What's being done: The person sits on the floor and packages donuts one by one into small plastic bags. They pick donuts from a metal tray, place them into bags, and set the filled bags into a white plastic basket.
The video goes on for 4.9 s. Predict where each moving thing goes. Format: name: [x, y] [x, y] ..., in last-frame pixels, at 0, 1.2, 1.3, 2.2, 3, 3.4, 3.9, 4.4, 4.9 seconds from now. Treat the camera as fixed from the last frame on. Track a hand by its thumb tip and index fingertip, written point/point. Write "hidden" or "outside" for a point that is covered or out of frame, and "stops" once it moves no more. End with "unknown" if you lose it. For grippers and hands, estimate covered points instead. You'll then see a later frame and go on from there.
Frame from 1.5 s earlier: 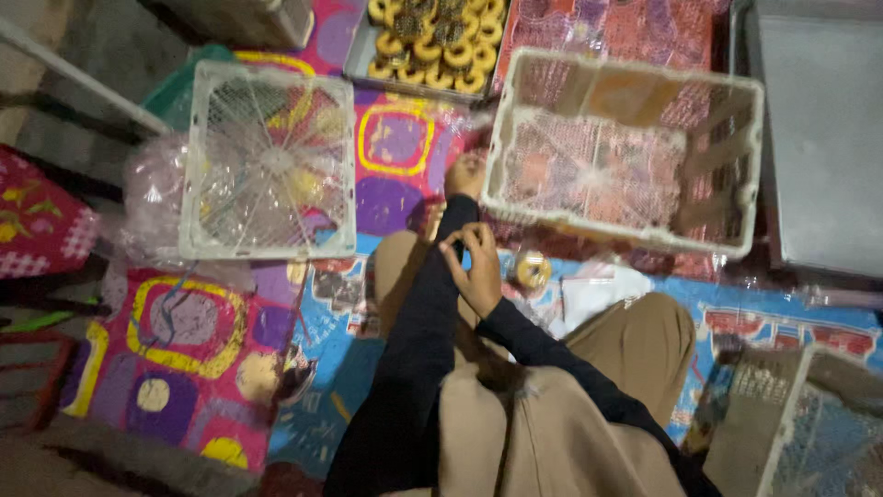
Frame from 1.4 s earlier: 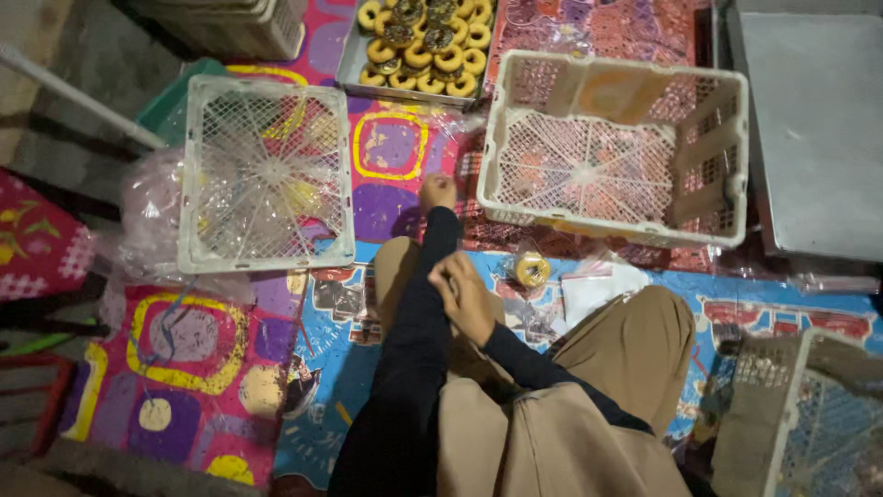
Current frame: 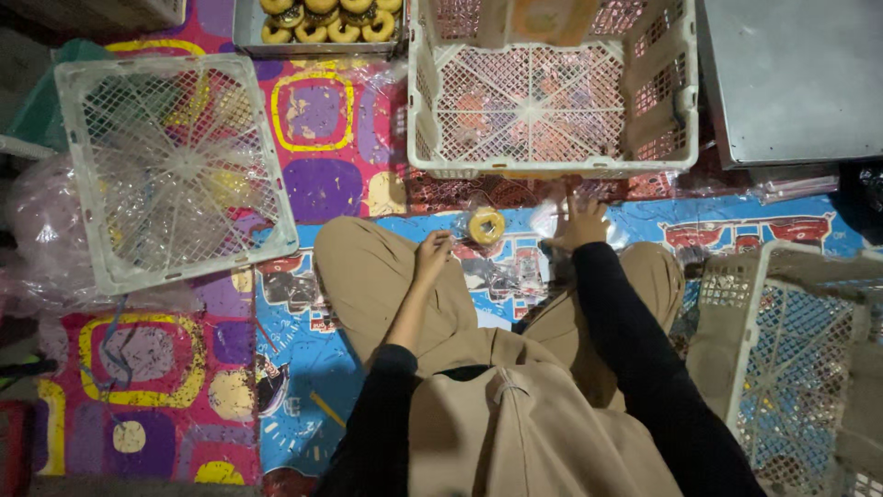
small stack of bagged donuts: [484, 225] [484, 225] [484, 225] [453, 216] [455, 214] [477, 218] [751, 317] [684, 299] [715, 372]
stack of clear plastic bags: [555, 221] [545, 217] [544, 217] [549, 220] [469, 288] [454, 292] [515, 248] [551, 207] [557, 218]
left hand: [453, 235]/[453, 228] [458, 242]/[441, 224] [464, 239]/[439, 220] [457, 212]/[425, 202] [464, 272]/[452, 265] [439, 272]/[431, 264] [500, 235]/[500, 232] [526, 226]/[526, 224] [488, 213]/[485, 212]
right hand: [541, 246]/[571, 190] [544, 229]/[578, 191] [546, 225]/[575, 193] [547, 220]/[560, 209] [485, 217]/[490, 203] [472, 231]/[479, 208] [734, 309]/[752, 296] [666, 305]/[687, 283] [693, 377]/[713, 356]

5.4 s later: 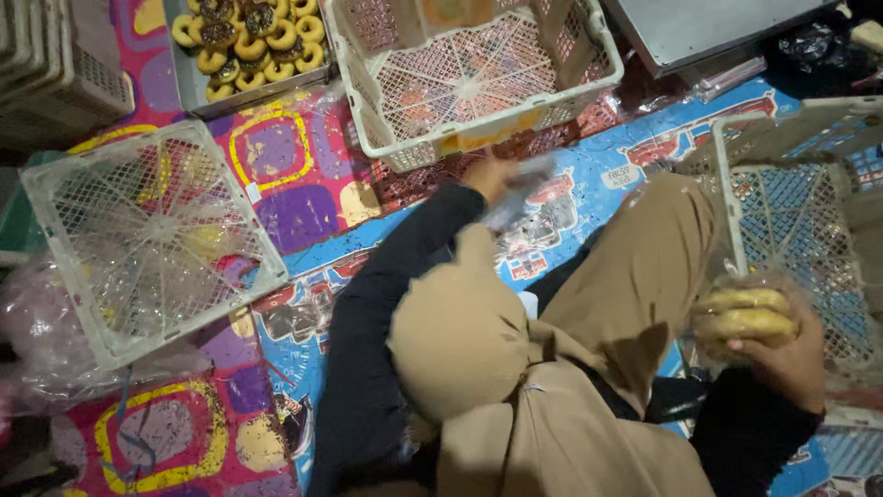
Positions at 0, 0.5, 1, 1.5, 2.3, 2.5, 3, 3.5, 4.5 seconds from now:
metal tray of donuts: [251, 48] [251, 48] [251, 48] [251, 48] [251, 48] [251, 48] [251, 48] [251, 48] outside
small stack of bagged donuts: [745, 318] [689, 292] [551, 201] [463, 226] [447, 237] stops
stack of clear plastic bags: [516, 193] [210, 298] [502, 244] [524, 212] stops
left hand: [507, 190]/[512, 185] [229, 301]/[217, 287] [503, 220]/[495, 217] [499, 257]/[478, 234] [264, 200]/[246, 206] [192, 229]/[194, 233] [470, 300]/[464, 296] [328, 143]/[339, 147] [287, 124]/[287, 123]
right hand: [725, 343]/[745, 292] [668, 306]/[683, 271] [540, 201]/[550, 186] [459, 223]/[464, 217] [279, 370]/[293, 359] [366, 411]/[374, 403] [290, 125]/[288, 121] [365, 39]/[362, 41] outside

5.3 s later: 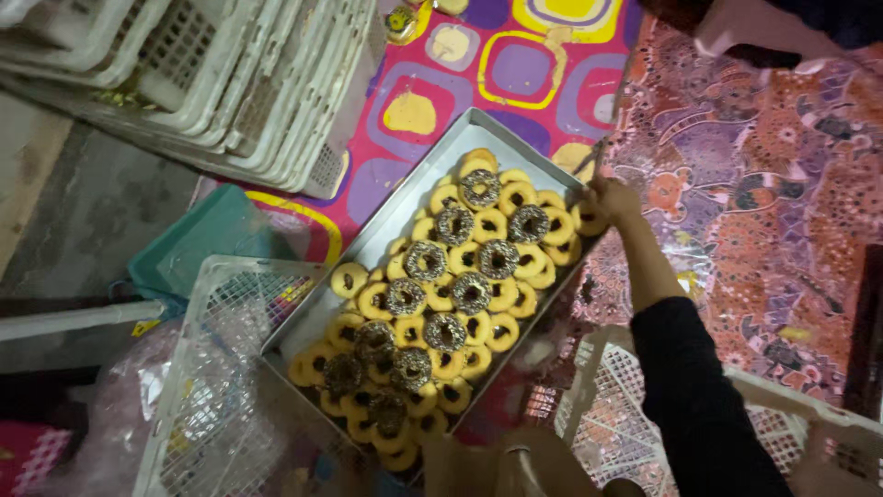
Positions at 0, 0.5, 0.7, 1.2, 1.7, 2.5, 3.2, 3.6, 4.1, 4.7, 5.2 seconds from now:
metal tray of donuts: [435, 297] [452, 306] [439, 319] [516, 409] [713, 449] outside outside outside outside outside outside
left hand: [379, 421]/[379, 435] [339, 415]/[343, 422] [310, 432]/[316, 433] [262, 459]/[278, 446] [424, 399]/[434, 384] [465, 357]/[472, 351] [435, 435]/[470, 412] [427, 469]/[467, 430] [430, 469]/[478, 427] [438, 491]/[464, 454] outside
right hand: [585, 186]/[592, 180] [598, 205]/[598, 214] [602, 192]/[612, 215] [815, 302]/[784, 322] outside outside outside outside outside outside outside

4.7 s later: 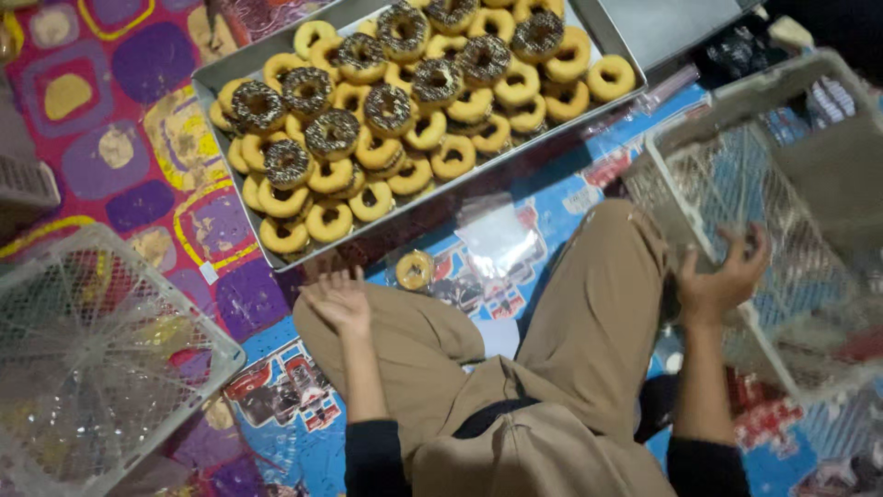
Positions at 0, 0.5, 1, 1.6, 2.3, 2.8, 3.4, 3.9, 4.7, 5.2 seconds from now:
chocolate sprinkle donut: [538, 36] [538, 36] [538, 36] [538, 36] [505, 187] [403, 243] [450, 246] [421, 278] [389, 346] [362, 307]
small clear plastic bag: hidden hidden [483, 230] [546, 220] [410, 235] [399, 249] [449, 253] [419, 283] [391, 346] [363, 309]
left hand: [303, 284]/[317, 258] [441, 275]/[419, 253] [454, 251]/[413, 245] [512, 246]/[484, 221] [367, 244]/[388, 221] [401, 249]/[367, 215] [452, 276]/[442, 265] [429, 295]/[424, 287] [377, 353]/[372, 355] [338, 323]/[337, 331]
right hand: [677, 245]/[704, 236] [490, 221]/[489, 220] [492, 235]/[492, 234] [506, 260]/[492, 220] [502, 204]/[561, 118] [448, 236]/[451, 187] [478, 247]/[462, 243] [517, 219]/[511, 192] [420, 350]/[414, 339] [394, 302]/[397, 302]

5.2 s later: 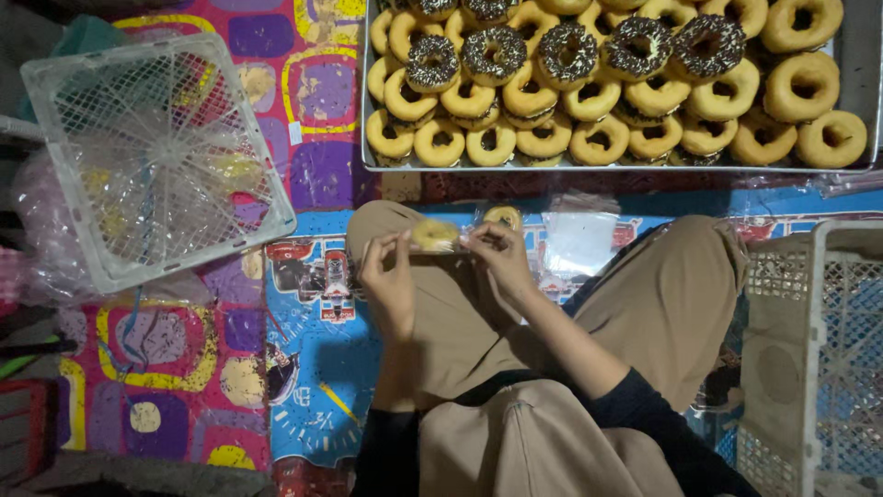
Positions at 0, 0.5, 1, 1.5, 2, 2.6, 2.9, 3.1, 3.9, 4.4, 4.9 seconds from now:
small stack of bagged donuts: [502, 220] [504, 233] [574, 237] [725, 347] [866, 249] [805, 239] [817, 248] stops
chocolate sprinkle donut: [433, 236] [504, 219] [581, 217] [752, 325] outside hidden hidden hidden hidden hidden hidden
small clear plastic bag: [435, 239] [503, 219] [581, 210] [743, 323] outside hidden hidden hidden hidden hidden hidden
small clear plastic bag: hidden hidden hidden hidden hidden hidden hidden [586, 218] [596, 242] [604, 210] [621, 214]
left hand: [407, 240]/[402, 247] [486, 222]/[470, 213] [565, 222]/[561, 205] [717, 323]/[733, 287] [821, 324]/[876, 311] [818, 344]/[836, 313] [604, 278]/[601, 263] [546, 272]/[542, 259] [597, 222]/[601, 218] [612, 220]/[606, 191] [619, 219]/[609, 211]
right hand: [466, 248]/[468, 248] [505, 226]/[523, 230] [571, 238]/[597, 210] [679, 344]/[761, 330] [838, 252]/outside [824, 248]/[853, 230] [655, 234]/[652, 223] [596, 222]/[599, 219] [626, 252]/[611, 240] [630, 222]/[622, 197] [639, 220]/[642, 187]

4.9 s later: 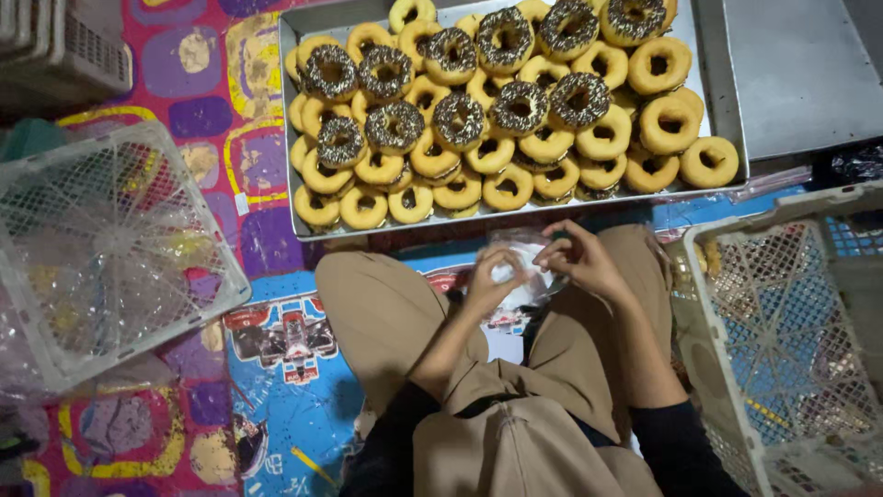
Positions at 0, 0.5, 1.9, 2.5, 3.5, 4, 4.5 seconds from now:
chocolate sprinkle donut: hidden hidden [578, 129] [484, 277] hidden hidden hidden
chocolate sprinkle donut: [579, 99] [579, 99] [578, 130] [483, 278] [483, 258] [499, 249] [451, 264]
small clear plastic bag: [527, 262] [516, 291] [453, 258] [451, 265] [457, 268] [461, 257] [449, 258]
left hand: [527, 266]/[518, 259] [513, 270]/[527, 277] [411, 248]/[434, 232] [424, 257]/[438, 229] [450, 311]/[418, 235] [421, 272]/[430, 253] [434, 279]/[429, 236]
right hand: [542, 267]/[541, 236] [528, 308]/[522, 286] [569, 151]/[642, 94] [491, 299]/[553, 232] [486, 278]/[556, 235] [502, 269]/[577, 243] [467, 299]/[512, 236]

